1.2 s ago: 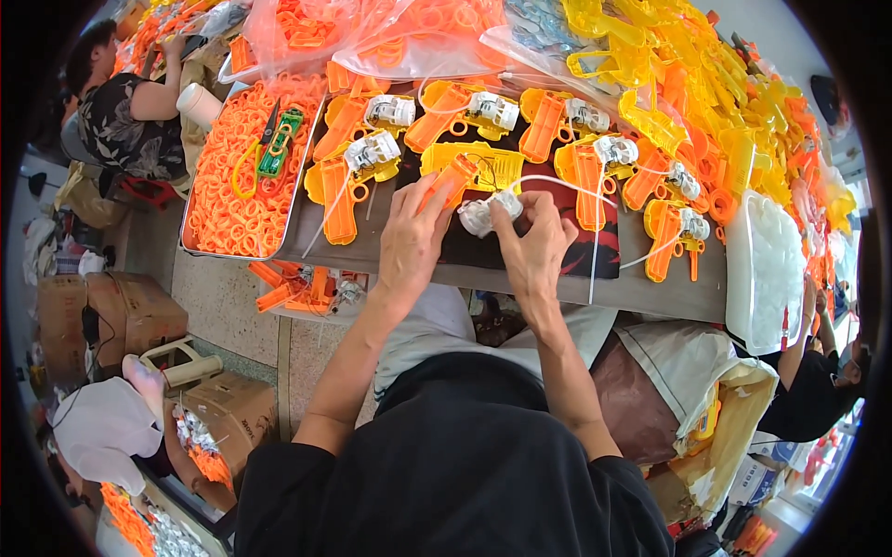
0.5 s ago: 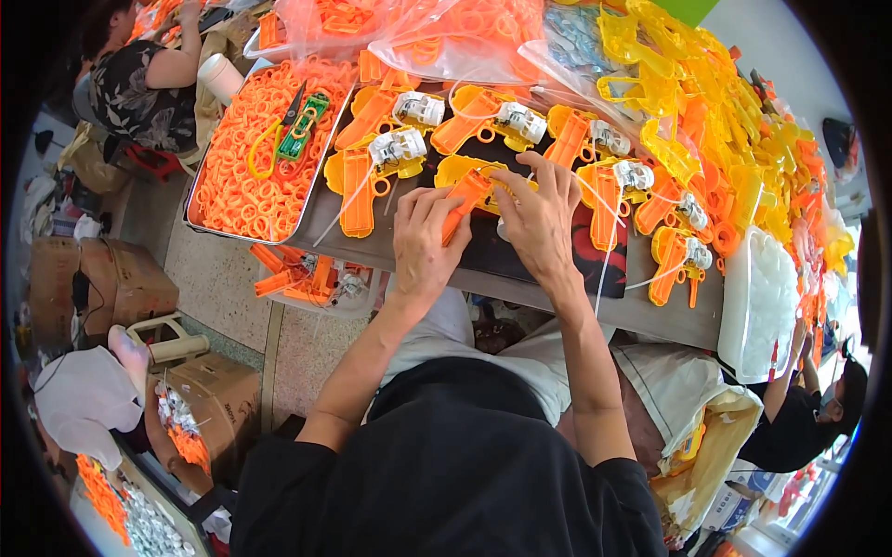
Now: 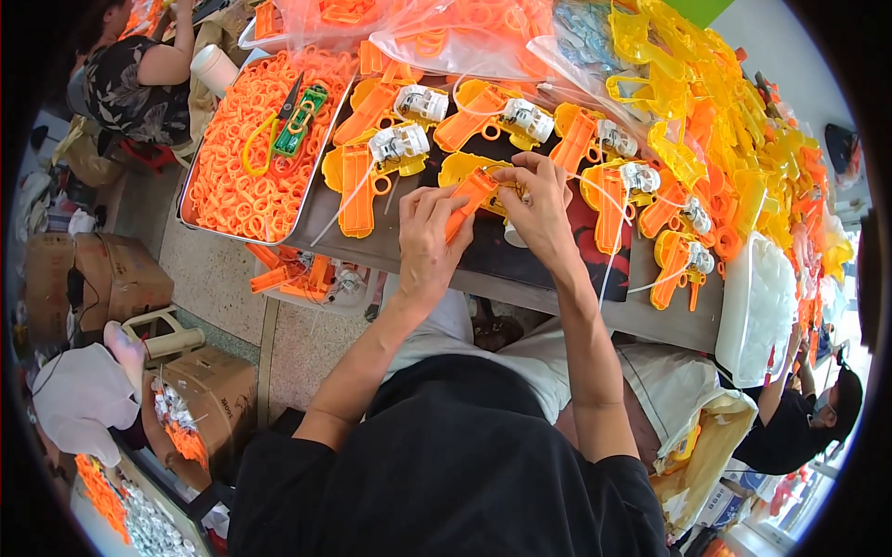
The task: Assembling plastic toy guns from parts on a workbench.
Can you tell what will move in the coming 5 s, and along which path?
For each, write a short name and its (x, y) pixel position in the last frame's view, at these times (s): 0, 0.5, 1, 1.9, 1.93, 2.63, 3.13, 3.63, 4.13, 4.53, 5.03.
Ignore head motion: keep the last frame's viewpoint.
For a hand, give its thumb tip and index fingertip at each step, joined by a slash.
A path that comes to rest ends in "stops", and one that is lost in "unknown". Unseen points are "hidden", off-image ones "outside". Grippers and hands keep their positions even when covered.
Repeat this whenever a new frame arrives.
orange plastic gun grip piece: (468, 199) (467, 201) (464, 203) (486, 196) (491, 193) (490, 187) (486, 198) (490, 212) (493, 227) stops
white pump mechanism with tube: (514, 234) (514, 234) (514, 234) (514, 234) (514, 234) (534, 215) (544, 194) (552, 200) (554, 208) (553, 205) (548, 202)
yellow toy gun shell: (481, 178) (482, 179) (493, 185) (513, 191) (517, 189) (513, 185) (518, 206) (546, 213) stops
left hand: (465, 220)/(462, 199) (465, 219)/(461, 199) (461, 212)/(456, 193) (485, 189)/(486, 176) (493, 189)/(495, 176) (502, 205)/(497, 197) (504, 198)/(501, 175) (534, 189)/(544, 175) (530, 193)/(530, 187) (521, 192)/(521, 186) (524, 191)/(524, 178)
right hand: (502, 194)/(497, 176) (507, 197)/(493, 168) (514, 197)/(509, 176) (509, 239)/(532, 208) (503, 241)/(524, 210) (517, 244)/(519, 212) (540, 219)/(552, 202) (535, 218)/(555, 201) (534, 218)/(553, 201) (529, 224)/(551, 207) (527, 224)/(546, 209)

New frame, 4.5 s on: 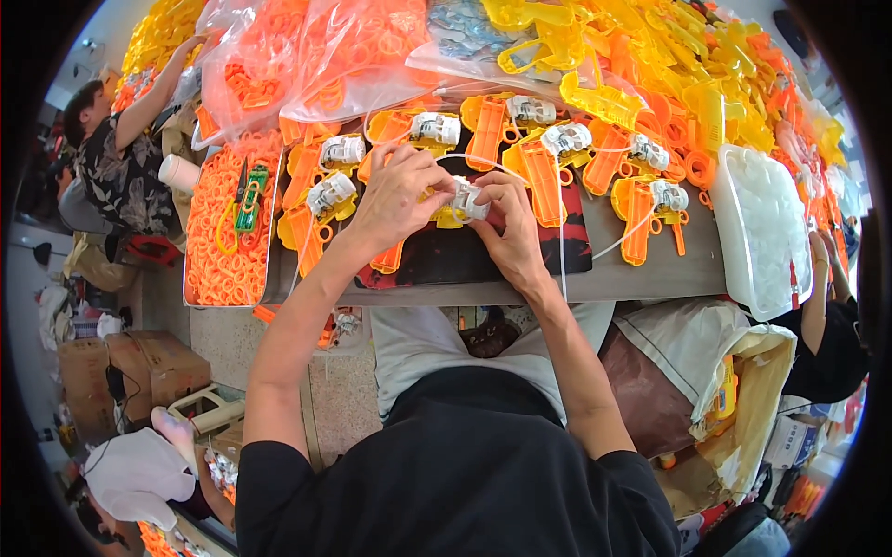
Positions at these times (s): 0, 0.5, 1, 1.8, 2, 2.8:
white pump mechanism with tube: (467, 199) (463, 199) (453, 199) (457, 193) (458, 191) (410, 184)
left hand: (448, 197)/(445, 192) (452, 195)/(449, 183) (443, 159)/(435, 137) (396, 268)/(406, 263) (393, 246)/(407, 220) (426, 196)/(420, 162)
right hand: (470, 224)/(479, 201) (469, 225)/(475, 205) (463, 225)/(471, 205) (468, 214)/(468, 191) (470, 212)/(467, 187) (431, 204)/(440, 199)

